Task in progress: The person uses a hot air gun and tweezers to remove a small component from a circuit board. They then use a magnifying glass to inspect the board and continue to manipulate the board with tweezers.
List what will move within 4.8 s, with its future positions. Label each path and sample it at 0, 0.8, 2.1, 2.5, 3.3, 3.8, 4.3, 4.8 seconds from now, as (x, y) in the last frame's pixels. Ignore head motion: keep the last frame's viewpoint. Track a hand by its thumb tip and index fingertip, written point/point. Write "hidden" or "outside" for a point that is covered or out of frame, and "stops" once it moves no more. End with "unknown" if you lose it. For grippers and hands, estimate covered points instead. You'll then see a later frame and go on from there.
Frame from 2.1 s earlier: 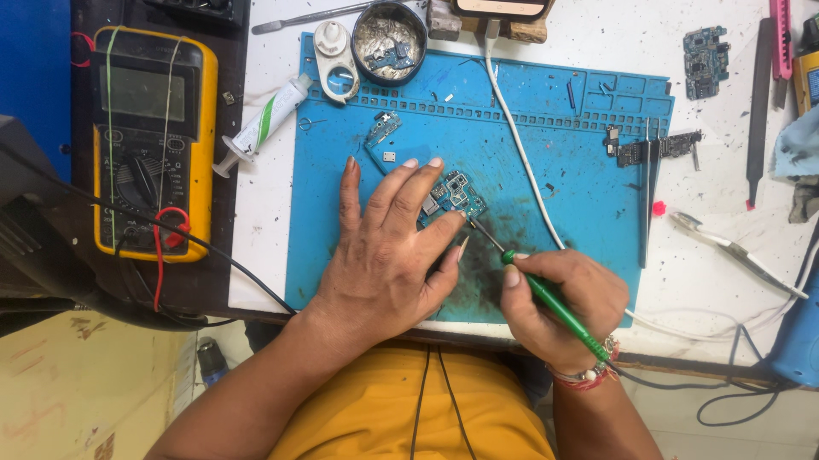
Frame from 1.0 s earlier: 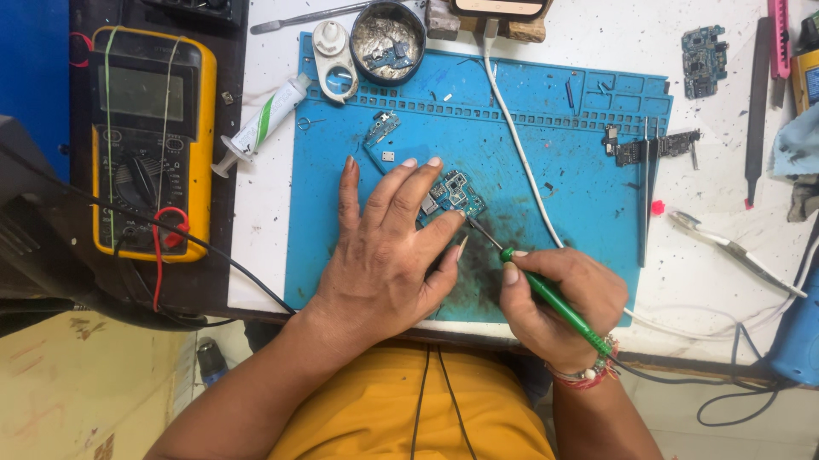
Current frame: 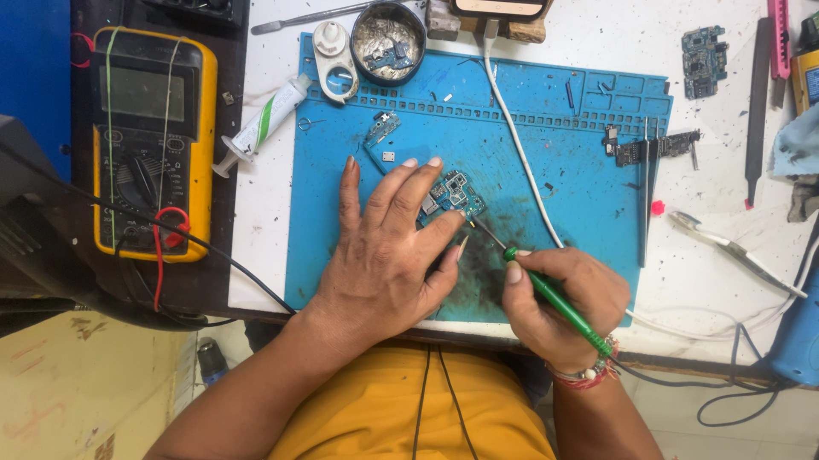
green soldering iron: (546, 291) (549, 292) (544, 293) (553, 289) (551, 289) (612, 312) (657, 340) (745, 369)
left hand: (457, 255)/(452, 221) (457, 253)/(452, 221) (457, 254)/(452, 222) (458, 253)/(453, 221) (457, 252)/(452, 220) (452, 258)/(450, 223) (448, 273)/(445, 231) (444, 271)/(439, 222)
right hand: (515, 260)/(527, 259) (517, 258)/(531, 259) (515, 259)/(528, 259) (519, 256)/(532, 256) (519, 256)/(532, 257) (598, 283)/(598, 272) (642, 315)/(632, 300) (729, 319)/(723, 319)

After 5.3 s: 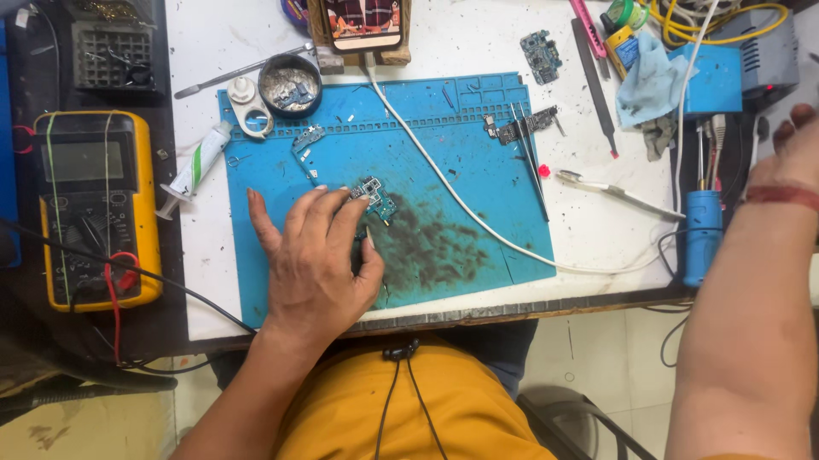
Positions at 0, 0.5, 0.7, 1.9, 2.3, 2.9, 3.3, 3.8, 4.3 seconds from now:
metal tweezers: (530, 160) (530, 160) (530, 160) (482, 225) (481, 225) (481, 221) (481, 221) (482, 213) (470, 211)
right hand: outside/(818, 86) (784, 65)/(760, 71) (586, 169)/(597, 170) (441, 216)/(448, 196) (442, 213)/(447, 196) (443, 211)/(446, 194) (441, 212)/(447, 195) (440, 220)/(438, 202) (421, 220)/(417, 205)

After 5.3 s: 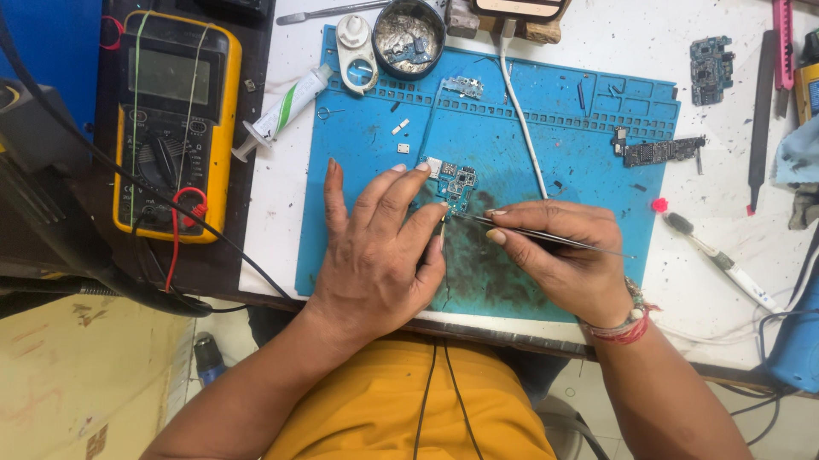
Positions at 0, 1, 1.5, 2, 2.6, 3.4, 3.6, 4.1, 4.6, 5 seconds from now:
metal tweezers: (540, 235) (539, 234) (556, 232) (592, 253) (588, 262) (585, 252) (583, 252) (583, 250) (576, 245) (580, 244)
black and yellow hot air gun: (28, 198) (28, 198) (28, 198) (28, 198) (28, 198) (28, 198) (28, 198) (28, 198) outside outside
left hand: (438, 241)/(437, 208) (438, 244)/(438, 212) (441, 244)/(441, 203) (456, 290)/(421, 282) outside/(112, 269) outside/(85, 232) outside/(92, 233) outside/(97, 236) outside/(87, 248) outside/(95, 251)
right hand: (497, 236)/(498, 216) (497, 236)/(497, 215) (503, 234)/(508, 208) (538, 247)/(536, 228) (546, 244)/(554, 229) (541, 236)/(550, 222) (540, 236)/(547, 221) stops

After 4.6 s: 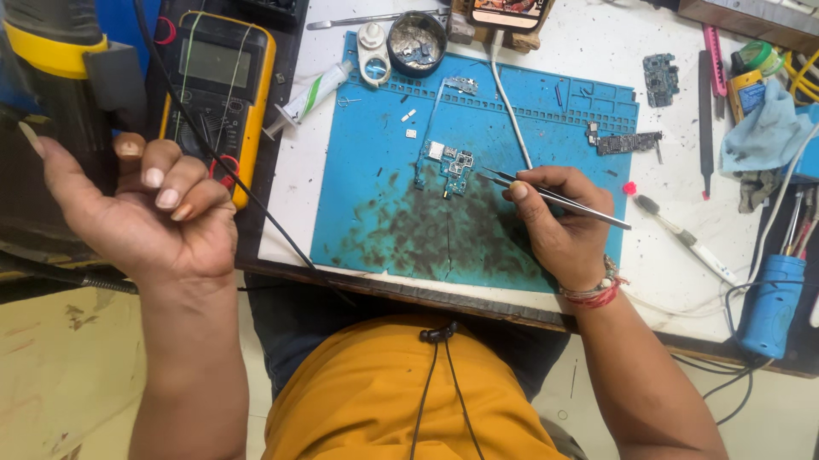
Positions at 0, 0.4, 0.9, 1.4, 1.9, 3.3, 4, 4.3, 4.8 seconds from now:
metal tweezers: (553, 197) (556, 197) (553, 198) (546, 197) (541, 202) (538, 201) (537, 205) (533, 212) (528, 214)
black and yellow hot air gun: (67, 96) (71, 84) (74, 100) (63, 95) (38, 97) hidden (229, 224) (294, 188) (388, 66)
left hand: (40, 160)/(134, 176) (44, 150)/(141, 178) (46, 174)/(133, 176) (44, 185)/(145, 175) (7, 199)/(122, 163) outside (180, 257)/(150, 245) (370, 161)/(333, 175) (446, 21)/(432, 54)
right hand: (519, 188)/(523, 178) (521, 190)/(524, 181) (517, 189)/(520, 179) (513, 189)/(515, 180) (505, 193)/(511, 183) (501, 192)/(507, 182) (501, 195)/(508, 185) (495, 203)/(502, 190) (490, 202)/(502, 186)

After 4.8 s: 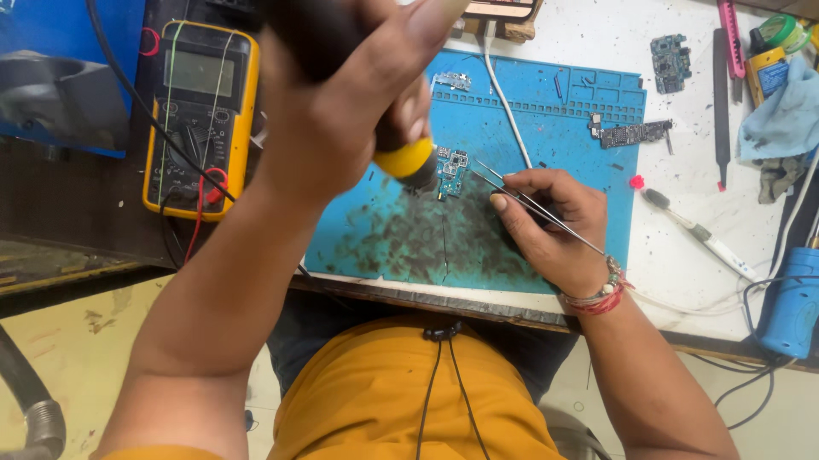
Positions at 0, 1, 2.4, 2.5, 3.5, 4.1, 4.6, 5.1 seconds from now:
metal tweezers: (540, 211) (557, 187) (547, 209) (545, 208) (542, 209) (543, 208) stops
black and yellow hot air gun: (365, 89) (361, 24) (367, 44) (368, 44) (376, 48) stops
left hand: (427, 32)/(416, 68) (427, 4)/(402, 49) (428, 11)/(423, 38) (431, 8)/(423, 42) (440, 15)/(423, 61) stops

